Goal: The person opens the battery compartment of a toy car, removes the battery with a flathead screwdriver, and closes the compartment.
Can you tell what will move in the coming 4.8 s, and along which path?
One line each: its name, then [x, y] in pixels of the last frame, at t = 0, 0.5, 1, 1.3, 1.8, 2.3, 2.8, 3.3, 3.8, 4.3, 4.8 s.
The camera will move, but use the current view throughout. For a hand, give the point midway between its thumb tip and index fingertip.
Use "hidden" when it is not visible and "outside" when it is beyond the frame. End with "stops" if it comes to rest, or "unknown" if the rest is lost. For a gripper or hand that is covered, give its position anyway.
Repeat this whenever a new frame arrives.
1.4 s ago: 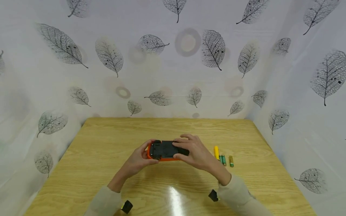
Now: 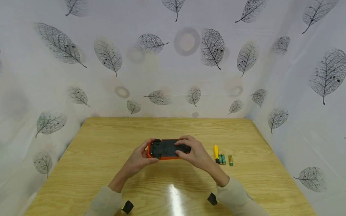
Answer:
left hand: [157, 150] [158, 150] [159, 149] [158, 150] [157, 150] [157, 150] [155, 148] [155, 146] [150, 137] [153, 139] [155, 138]
right hand: [175, 150] [175, 150] [177, 149] [184, 144] [190, 148] [188, 150] [187, 149] [187, 150] [187, 150] [188, 148] [189, 147]

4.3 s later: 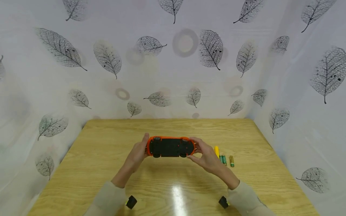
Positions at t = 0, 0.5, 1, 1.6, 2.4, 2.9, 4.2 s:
left hand: [152, 140] [155, 139] [156, 141] [157, 140] [158, 140] [158, 142] [160, 149]
right hand: [188, 149] [188, 148] [189, 146] [191, 138] [189, 144] [189, 143] [187, 149]

